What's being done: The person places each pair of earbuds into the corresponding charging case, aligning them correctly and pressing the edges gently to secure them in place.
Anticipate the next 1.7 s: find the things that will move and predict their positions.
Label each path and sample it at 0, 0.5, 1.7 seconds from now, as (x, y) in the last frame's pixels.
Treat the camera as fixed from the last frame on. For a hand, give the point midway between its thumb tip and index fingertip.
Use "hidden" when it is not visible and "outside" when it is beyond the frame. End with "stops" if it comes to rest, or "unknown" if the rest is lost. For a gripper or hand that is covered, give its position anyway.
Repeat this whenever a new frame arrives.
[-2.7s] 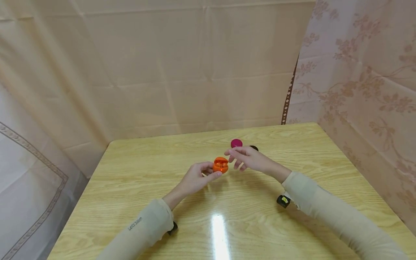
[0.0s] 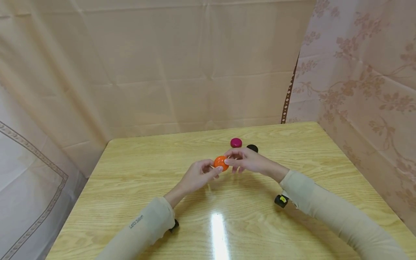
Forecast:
orange earbud charging case: (221, 163) (221, 161) (238, 154)
left hand: (222, 170) (223, 168) (236, 156)
right hand: (225, 161) (225, 161) (241, 154)

